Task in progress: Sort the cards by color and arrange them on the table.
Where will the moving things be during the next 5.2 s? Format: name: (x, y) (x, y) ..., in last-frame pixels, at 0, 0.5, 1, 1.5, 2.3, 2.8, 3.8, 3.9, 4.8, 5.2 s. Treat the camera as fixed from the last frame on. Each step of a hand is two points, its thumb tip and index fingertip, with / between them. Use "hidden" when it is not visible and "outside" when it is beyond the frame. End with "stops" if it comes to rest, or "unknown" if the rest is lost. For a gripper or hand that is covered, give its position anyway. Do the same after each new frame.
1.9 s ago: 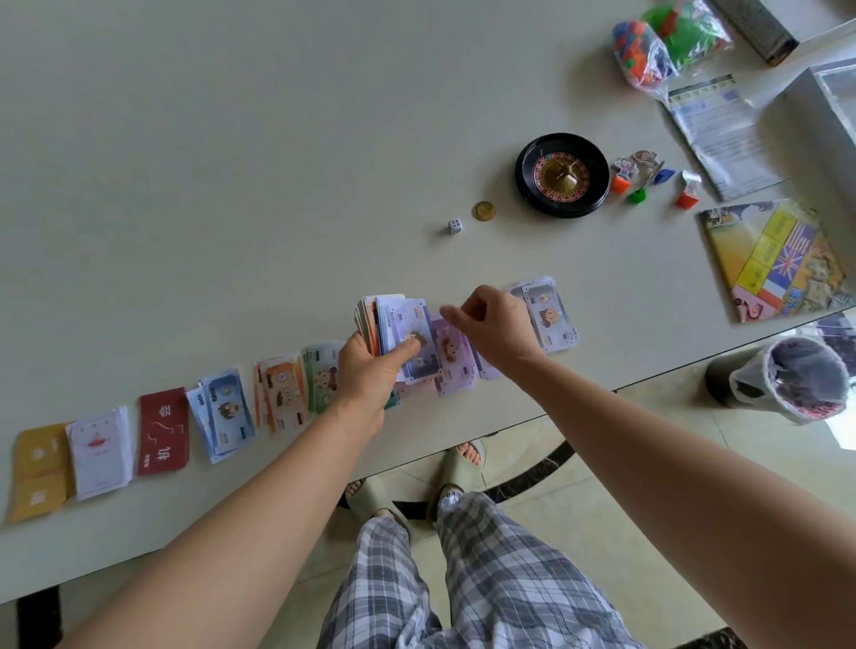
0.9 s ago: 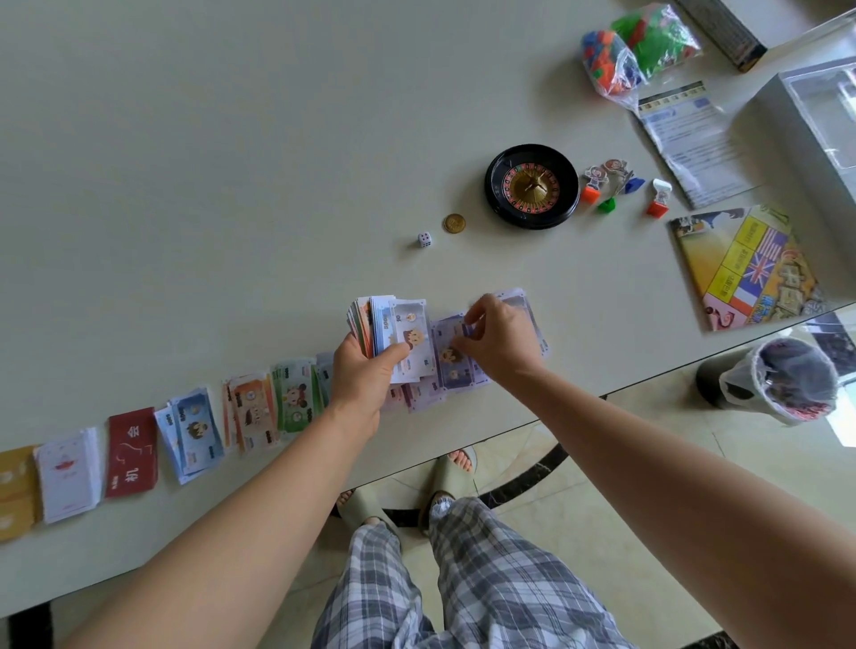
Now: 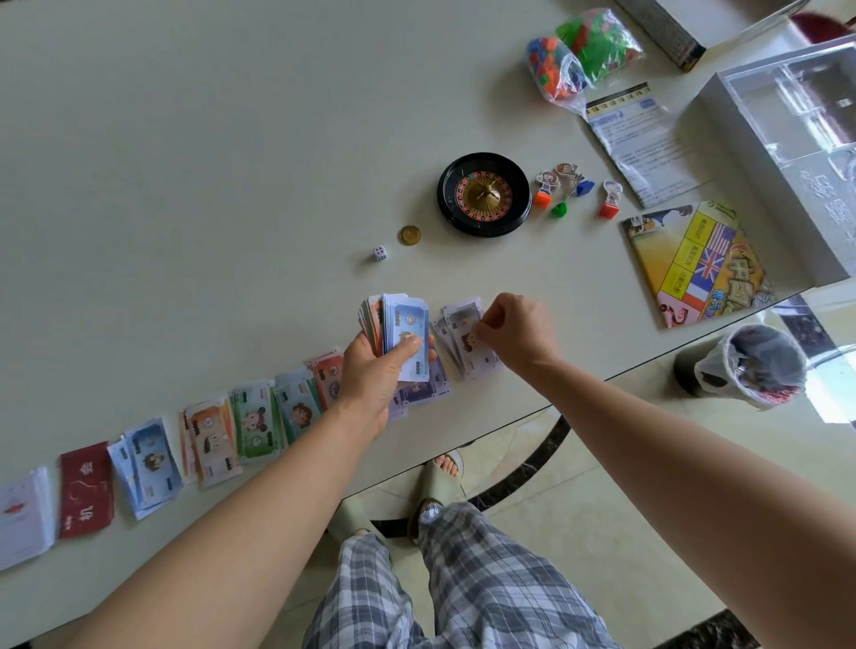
stack of mixed-color play money: (399, 332) (342, 342) (228, 398) (135, 443) (72, 471) (57, 453) (130, 346) (124, 346) (38, 475) (74, 464)
bunch of blue play money: (409, 335) (381, 348) (298, 378) (222, 409) (194, 421) (176, 391) (203, 340) (197, 341) (176, 446) (171, 451)
bunch of orange play money: hidden hidden hidden hidden (76, 467) (57, 449) hidden hidden (44, 471) (67, 468)
left hand: (419, 342)/(414, 329) (369, 356)/(374, 342) (255, 409)/(257, 397) (168, 447)/(167, 432) (100, 468)/(99, 464) (83, 454)/(98, 430) (142, 346)/(153, 344) (133, 346)/(146, 340) (65, 483)/(84, 470) (103, 464)/(109, 497)
right hand: (486, 327)/(490, 330) (373, 333)/(390, 344) (273, 382)/(284, 384) (194, 421)/(192, 423) (156, 437)/(155, 437) (155, 399)/(151, 407) (190, 348)/(172, 332) (186, 339)/(171, 333) (160, 449)/(161, 439) (138, 448)/(154, 436)

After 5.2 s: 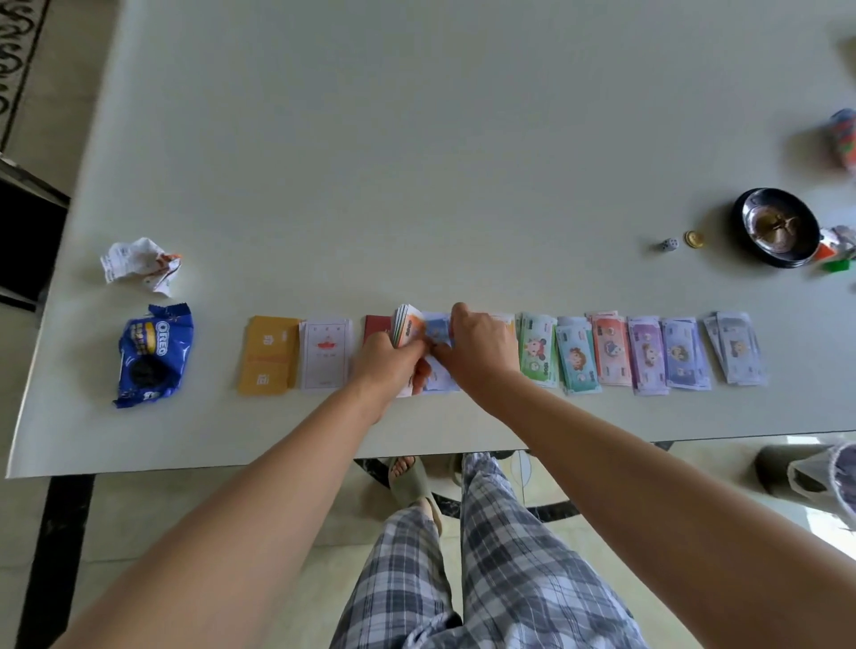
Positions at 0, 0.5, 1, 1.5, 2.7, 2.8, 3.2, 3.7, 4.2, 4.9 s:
stack of mixed-color play money: (405, 325) (428, 326) (428, 325) (429, 318) (427, 269) (436, 257) (482, 252) (487, 255) (477, 253) (437, 289)
bunch of blue play money: (437, 348) (439, 375) stops
bunch of orange play money: (410, 325) (445, 331) (466, 329) (480, 316) (522, 260) (507, 246) (504, 259) (527, 267) (517, 264) (504, 341)
bunch of green play money: hidden hidden hidden hidden (432, 266) (441, 255) (487, 252) (492, 255) (482, 253) (441, 283)
left hand: (425, 335)/(427, 364) (449, 324)/(458, 322) (457, 332)/(463, 328) (465, 328)/(461, 319) (453, 277)/(461, 276) (456, 269)/(468, 263) (508, 251)/(495, 265) (510, 256)/(505, 265) (492, 256)/(482, 280) (455, 294)/(468, 292)
right hand: (437, 333)/(458, 328) (440, 300)/(446, 302) (462, 319)/(460, 320) (472, 309)/(466, 312) (528, 256)/(521, 271) (526, 249)/(519, 250) (509, 267)/(502, 259) (530, 279)/(512, 265) (525, 270)/(516, 263) (518, 330)/(517, 330)

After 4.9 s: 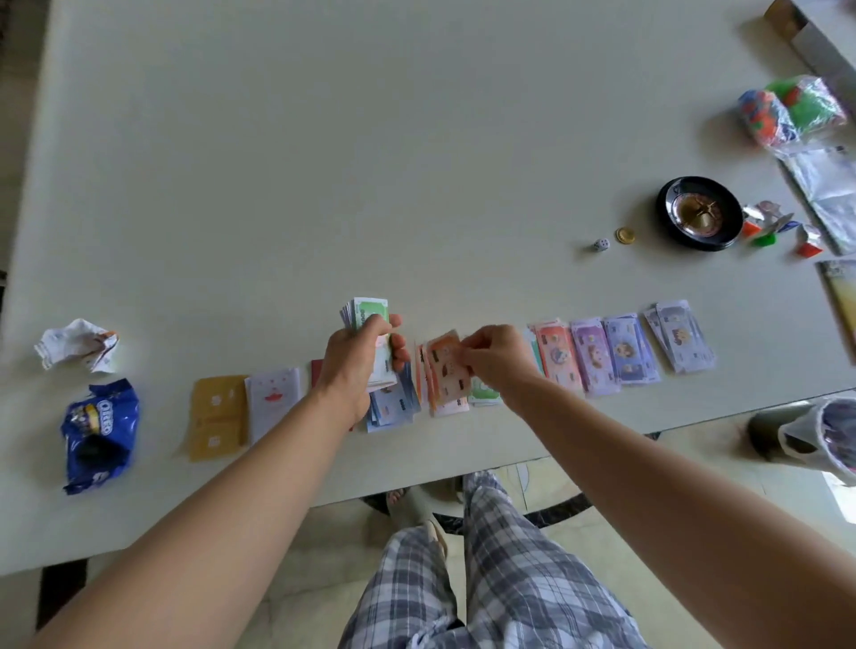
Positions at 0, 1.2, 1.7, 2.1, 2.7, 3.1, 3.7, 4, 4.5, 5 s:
stack of mixed-color play money: (370, 328) (407, 367) (437, 338) (452, 336) (449, 328) (442, 324) (443, 313) (444, 303) (437, 275) (462, 269)
bunch of orange play money: (448, 367) (448, 396) stops
bunch of green play money: (373, 321) (423, 368) (479, 338) (493, 328) (497, 322) (496, 320) (498, 311) (501, 308) (491, 261) (502, 273)
bunch of teal play money: hidden hidden hidden hidden hidden (447, 322) (450, 313) (452, 302) (441, 273) (466, 266)
left hand: (389, 330)/(402, 326) (440, 371)/(442, 363) (467, 352)/(459, 346) (484, 348)/(488, 342) (484, 339)/(486, 334) (480, 339)/(475, 331) (464, 324)/(471, 316) (484, 320)/(474, 309) (462, 288)/(463, 275) (482, 278)/(484, 285)
right hand: (461, 353)/(458, 354) (410, 349)/(424, 350) (469, 332)/(470, 335) (485, 323)/(481, 328) (487, 319)/(482, 326) (489, 317)/(484, 321) (501, 307)/(486, 311) (500, 305)/(484, 306) (505, 261)/(499, 255) (512, 284)/(499, 256)

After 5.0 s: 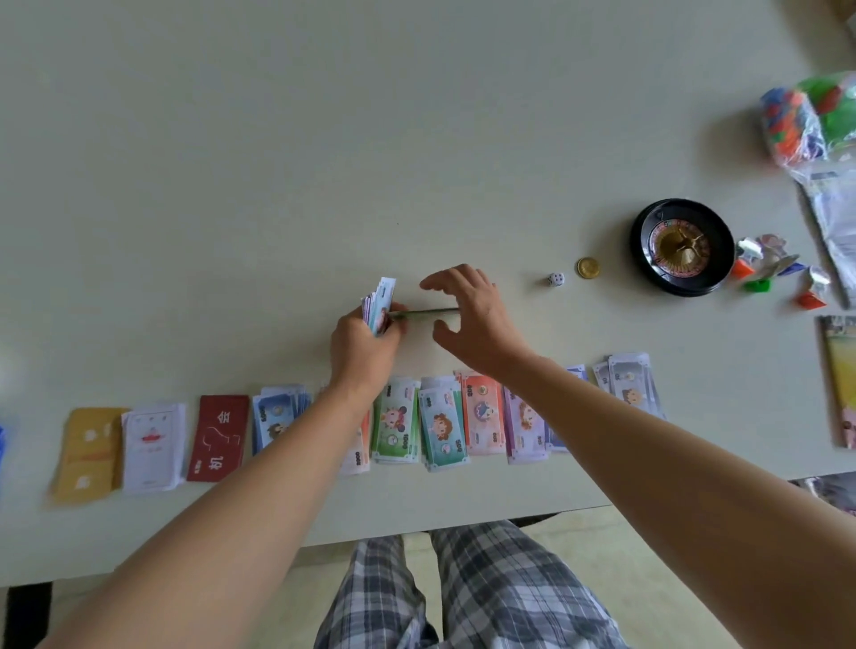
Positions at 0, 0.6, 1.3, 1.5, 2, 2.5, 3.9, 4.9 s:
stack of mixed-color play money: (379, 304) (350, 287) (303, 349) (296, 372) (313, 410) (326, 403) (341, 357) (370, 298)
bunch of green play money: (425, 312) (423, 296) (393, 394) (399, 407) (401, 408) (397, 424) stops
bunch of teal play money: (384, 300) (353, 284) (300, 349) (291, 375) (304, 418) (343, 392) (402, 357) (413, 307)
bunch of red play money: hidden hidden hidden hidden hidden hidden (350, 358) (376, 295)
left hand: (403, 314)/(401, 325) (383, 294)/(388, 298) (329, 368)/(336, 371) (315, 395)/(333, 389) (321, 417)/(347, 417) (343, 402)/(365, 399) (373, 361)/(376, 360) (403, 306)/(399, 294)
right hand: (439, 322)/(427, 288) (434, 301)/(425, 290) (395, 392)/(401, 390) (407, 402)/(411, 403) (417, 400)/(428, 382) (346, 374)/(364, 391) (406, 345)/(403, 355) (435, 303)/(432, 300)

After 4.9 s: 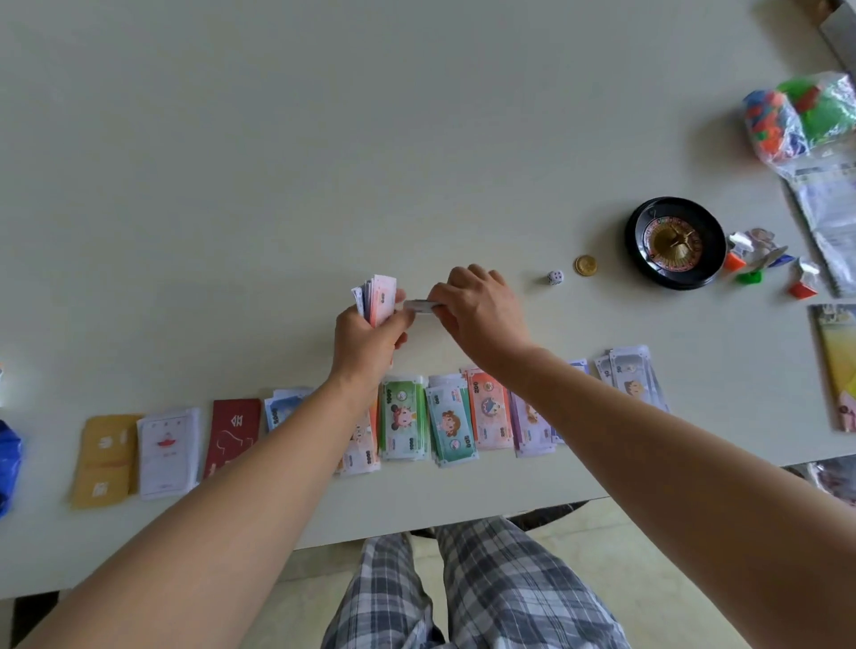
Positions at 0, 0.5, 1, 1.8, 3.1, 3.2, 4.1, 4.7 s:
stack of mixed-color play money: (377, 300) (390, 304) (371, 304) (359, 370) (393, 395) (392, 394) (406, 379) (404, 364)
bunch of teal play money: (419, 306) (449, 314) (441, 308) (447, 396) (448, 422) stops
bunch of red play money: (383, 297) (396, 302) (378, 301) (363, 368) (417, 403) (423, 400) (456, 377) (465, 351)
left hand: (409, 306)/(405, 296) (414, 310)/(420, 313) (404, 306)/(407, 306) (384, 379)/(390, 387) (418, 399)/(421, 401) (416, 405)/(420, 405) (448, 380)/(443, 380) (423, 369)/(430, 374)
right hand: (439, 303)/(437, 300) (468, 324)/(453, 280) (455, 309)/(445, 296) (457, 395)/(462, 398) (411, 382)/(418, 392) (421, 380)/(422, 384) (450, 365)/(450, 366) (465, 344)/(459, 347)

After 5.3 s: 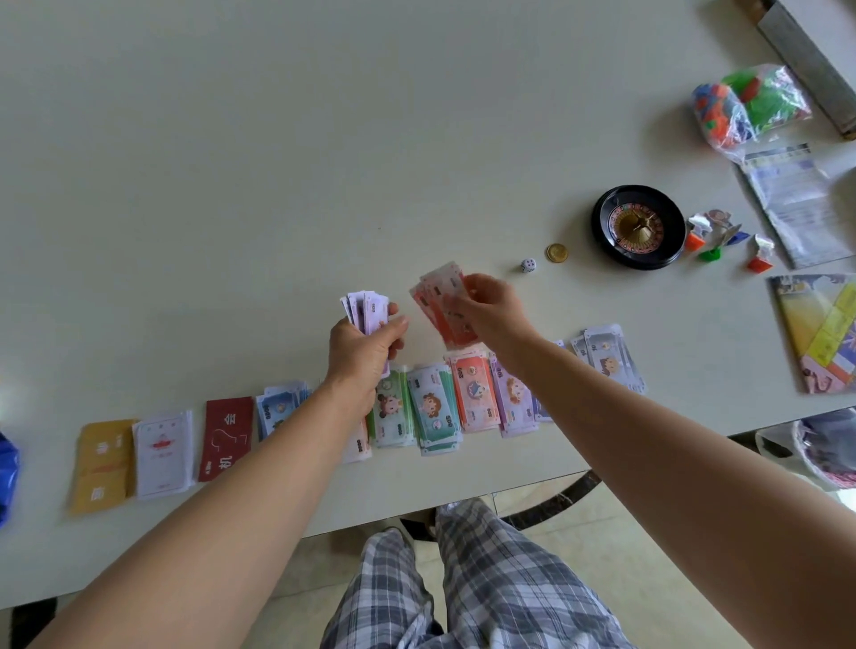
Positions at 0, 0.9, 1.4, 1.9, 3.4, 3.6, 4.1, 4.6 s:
stack of mixed-color play money: (368, 314) (393, 291) (386, 286) (408, 307) (402, 395) (391, 395) (393, 385) (434, 361)
bunch of red play money: (445, 305) (445, 302) (436, 299) (454, 346) (468, 410) stops
left hand: (404, 321)/(401, 313) (417, 297)/(415, 308) (408, 293)/(413, 303) (427, 324)/(425, 330) (419, 395)/(427, 392) (400, 400)/(409, 407) (409, 391)/(402, 387) (445, 366)/(442, 368)
right hand: (447, 298)/(444, 296) (458, 307)/(444, 276) (452, 301)/(438, 288) (475, 336)/(468, 330) (417, 378)/(421, 375) (411, 381)/(421, 379) (414, 375)/(419, 372) (446, 349)/(450, 353)

